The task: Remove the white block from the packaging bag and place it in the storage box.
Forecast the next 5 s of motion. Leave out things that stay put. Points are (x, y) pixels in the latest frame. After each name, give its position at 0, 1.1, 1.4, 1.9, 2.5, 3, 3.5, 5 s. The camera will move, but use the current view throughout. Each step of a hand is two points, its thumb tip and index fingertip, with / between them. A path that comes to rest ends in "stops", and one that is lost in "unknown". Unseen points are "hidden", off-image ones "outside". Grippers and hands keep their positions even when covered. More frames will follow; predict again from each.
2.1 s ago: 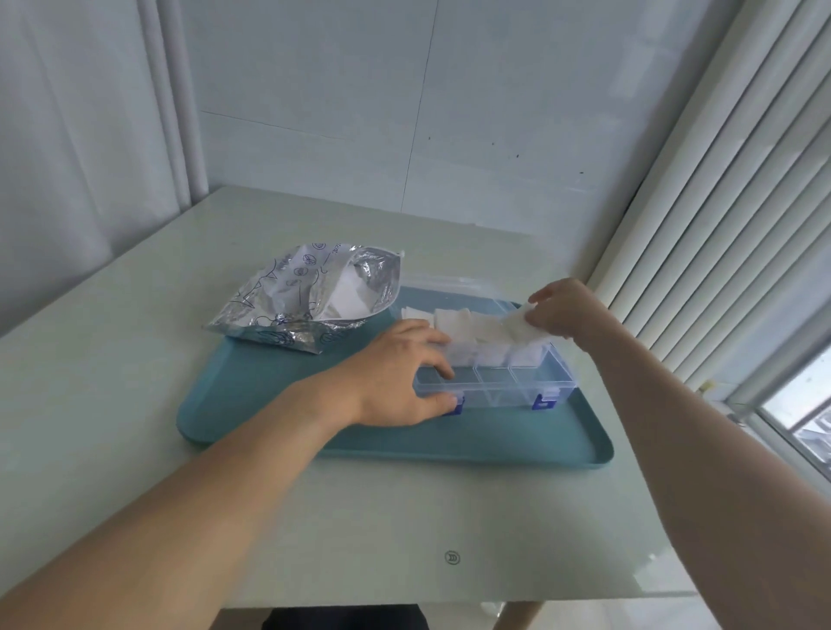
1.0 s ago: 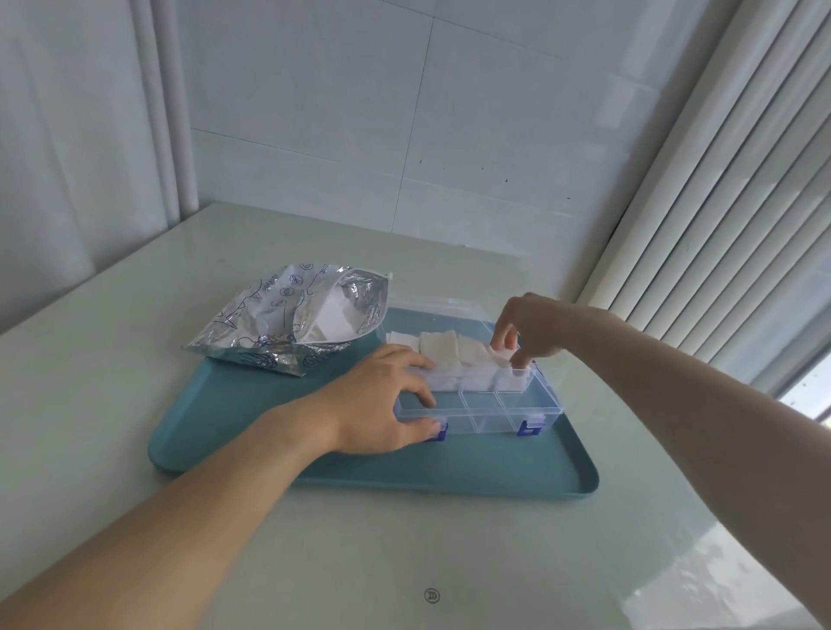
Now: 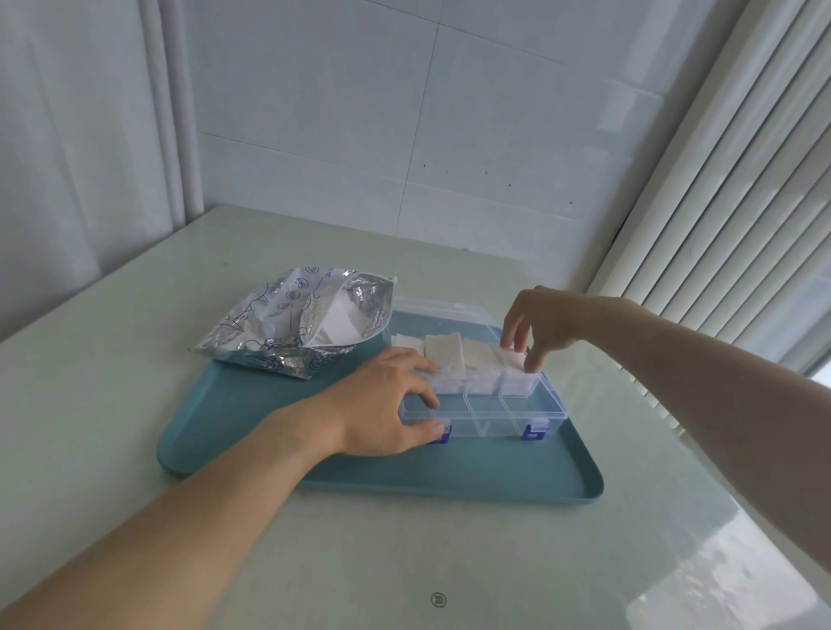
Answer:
silver foil packaging bag: (303, 321) (303, 321) (303, 321) (303, 321) (303, 321) (263, 298) (264, 296) (282, 301)
left hand: (447, 423)/(442, 403) (354, 327)/(355, 333) (353, 327)/(353, 333) (353, 324)/(352, 331) (322, 318)/(334, 295) (301, 310)/(316, 270) (299, 311)/(284, 261) (346, 334)/(337, 275)
right hand: (525, 374)/(506, 353) (478, 357)/(468, 340) (486, 351)/(473, 334) (475, 356)/(477, 334) (402, 364)/(396, 345) (367, 287)/(361, 284) (307, 322)/(312, 314) (366, 311)/(365, 298)

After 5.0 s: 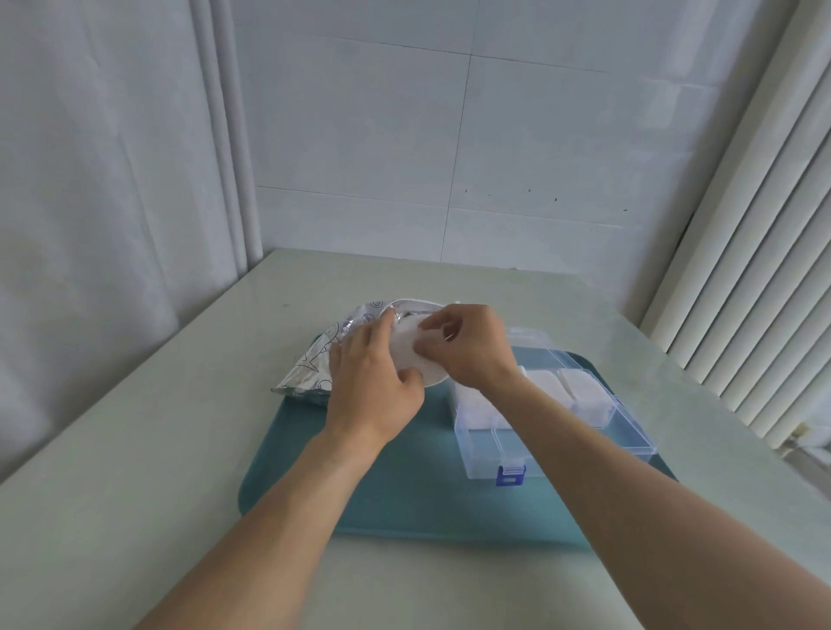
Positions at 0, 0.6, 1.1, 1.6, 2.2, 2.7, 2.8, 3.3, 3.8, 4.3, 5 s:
silver foil packaging bag: (344, 346) (386, 355) stops
stack of white pads: (418, 348) (493, 339) (454, 368) (491, 399) (480, 397) (460, 381) (452, 384) (473, 407) (474, 405) (472, 417) (468, 401)
left hand: (407, 372)/(392, 312) (437, 343)/(436, 323) (471, 354)/(498, 349) (514, 416)/(515, 416) (492, 363)/(521, 376) (467, 356)/(486, 353) (462, 355)/(476, 355) (497, 375)/(513, 399) (472, 352)/(516, 383) (474, 355)/(512, 400) (494, 365)/(516, 381)
right hand: (424, 346)/(422, 333) (499, 332)/(498, 325) (486, 349)/(476, 352) (495, 352)/(500, 361) (491, 354)/(487, 359) (505, 362)/(507, 354) (521, 349)/(523, 343) (484, 372)/(492, 352) (494, 372)/(497, 377) (483, 392)/(486, 388) (485, 368)/(494, 350)

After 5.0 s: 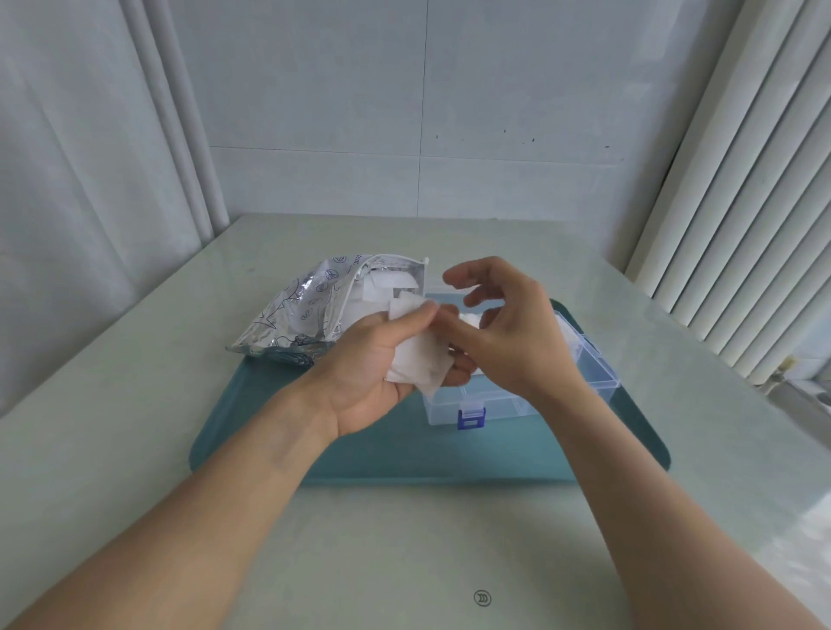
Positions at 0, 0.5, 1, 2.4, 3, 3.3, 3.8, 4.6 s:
stack of white pads: (419, 346) (399, 323) (411, 325) (429, 356) (418, 359) (419, 353) (412, 364) (397, 340)
left hand: (441, 306)/(468, 322) (387, 276)/(417, 278) (398, 281)/(431, 283) (432, 307)/(470, 352) (452, 326)/(463, 325) (461, 345)/(464, 318) (458, 343)/(458, 307) (418, 298)/(416, 293)
right hand: (436, 312)/(445, 292) (417, 340)/(426, 315) (433, 309)/(450, 294) (457, 324)/(450, 309) (396, 402)/(395, 305) (393, 408)/(403, 309) (393, 413)/(394, 309) (406, 337)/(404, 322)

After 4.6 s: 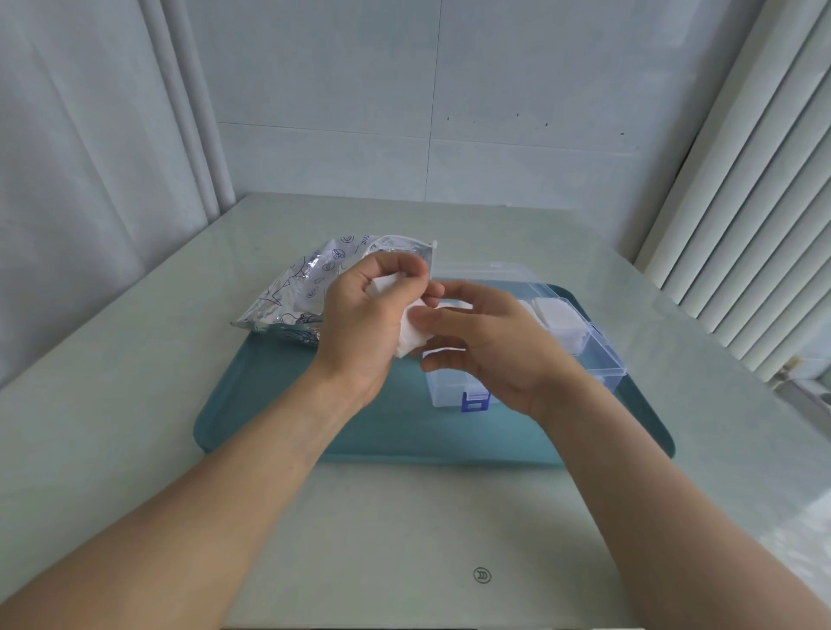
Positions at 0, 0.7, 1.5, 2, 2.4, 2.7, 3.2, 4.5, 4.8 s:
silver foil packaging bag: (322, 282) (322, 282) (322, 282) (322, 282) (319, 269) (298, 271) (293, 269) (292, 282) (315, 280)
stack of white pads: (404, 318) (454, 360) (453, 372) (449, 378) stops
stack of white pads: hidden hidden hidden hidden hidden hidden (365, 277) (409, 274) (446, 283)
left hand: (426, 276)/(425, 272) (418, 336)/(423, 331) (435, 341)/(424, 333) (400, 282)/(401, 296) (354, 276)/(335, 256) (326, 269)/(328, 306) (317, 263)/(325, 294) (356, 279)/(354, 246) (381, 251)/(384, 243)
right hand: (413, 316)/(411, 301) (460, 356)/(460, 361) (454, 366)/(475, 358) (452, 374)/(449, 370) (434, 307)/(437, 306) (372, 303)/(375, 255) (365, 282)/(365, 275) (426, 276)/(423, 262) (463, 288)/(456, 271)

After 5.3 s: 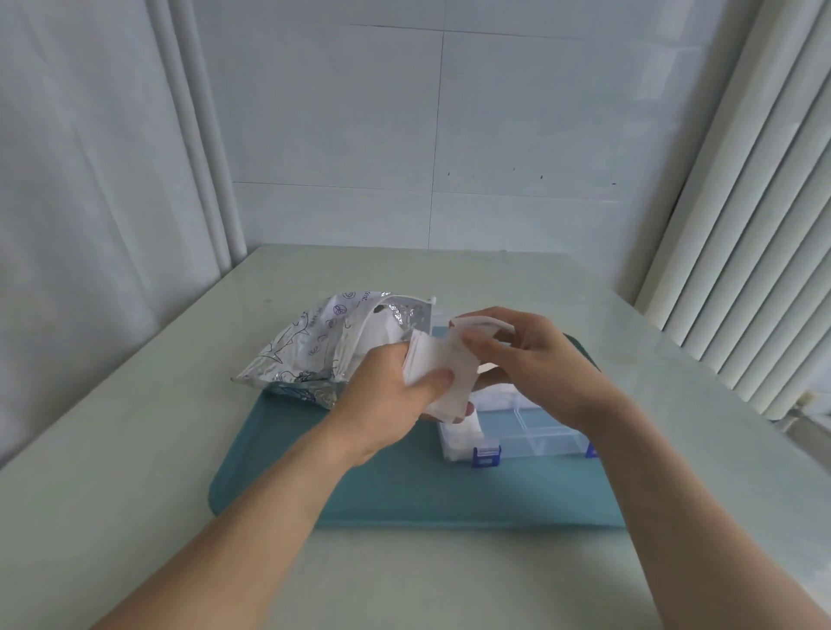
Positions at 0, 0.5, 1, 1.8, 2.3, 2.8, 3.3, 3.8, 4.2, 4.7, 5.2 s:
stack of white pads: (440, 373) (440, 363) (434, 368) (429, 368) (447, 374) (408, 359) (434, 362) (432, 357) (438, 350) (427, 373) (428, 388)
single white pad: hidden hidden (418, 510) (418, 510) (418, 510) (408, 513) (440, 352) hidden hidden hidden hidden
left hand: (450, 372)/(451, 356) (441, 355)/(456, 358) (449, 369)/(470, 364) (420, 336)/(458, 354) (453, 345)/(483, 370) (403, 336)/(427, 353) (427, 328)/(471, 356) (423, 319)/(465, 326) (412, 325)/(445, 342) (433, 315)/(471, 356) (469, 371)/(467, 358)
right hand: (468, 336)/(454, 333) (476, 344)/(478, 328) (455, 339)/(453, 351) (481, 329)/(486, 311) (456, 335)/(460, 326) (429, 535)/(405, 505) (449, 346)/(464, 358) (454, 353)/(458, 360) (479, 329)/(484, 338) (433, 376)/(437, 304) (410, 438)/(410, 338)

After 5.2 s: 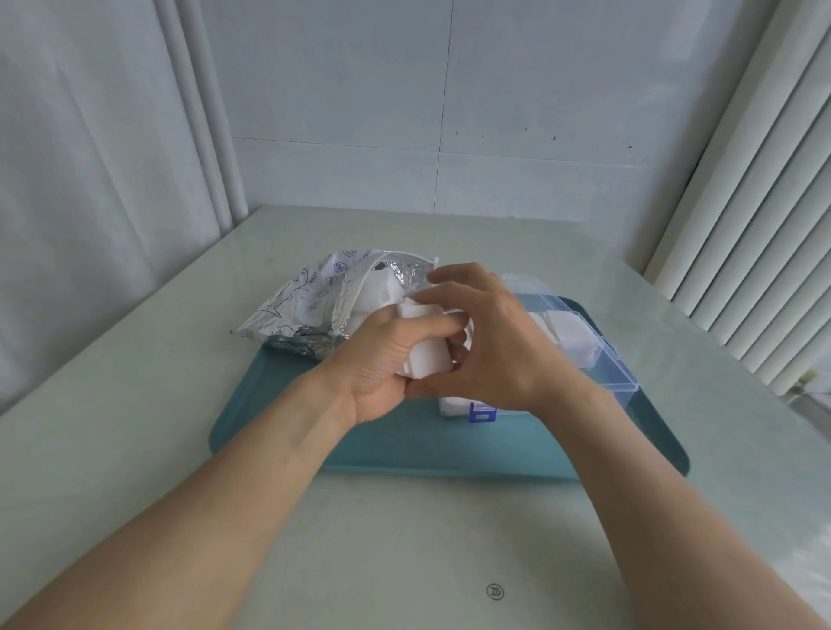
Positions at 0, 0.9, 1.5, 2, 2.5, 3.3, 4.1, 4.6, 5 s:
silver foil packaging bag: (335, 299) (335, 299) (335, 299) (335, 299) (335, 299) (335, 299) (314, 293) (317, 289) (305, 296)
stack of white pads: (426, 342) (428, 342) (412, 321) (474, 327) (467, 370) (462, 385) stops
stack of white pads: hidden hidden hidden hidden hidden hidden (377, 293) (375, 292) (434, 276)
left hand: (468, 325)/(466, 312) (468, 336)/(473, 313) (407, 259)/(429, 279) (413, 286)/(420, 294) (436, 348)/(430, 346) (412, 298)/(410, 310) (327, 276)/(335, 305) (318, 273)/(330, 300) (344, 260)/(343, 257)
right hand: (407, 391)/(410, 292) (407, 384)/(401, 293) (429, 307)/(427, 303) (482, 316)/(477, 300) (474, 353)/(476, 362) (461, 385)/(475, 371) (381, 293)/(392, 277) (375, 287)/(379, 297) (449, 283)/(453, 278)

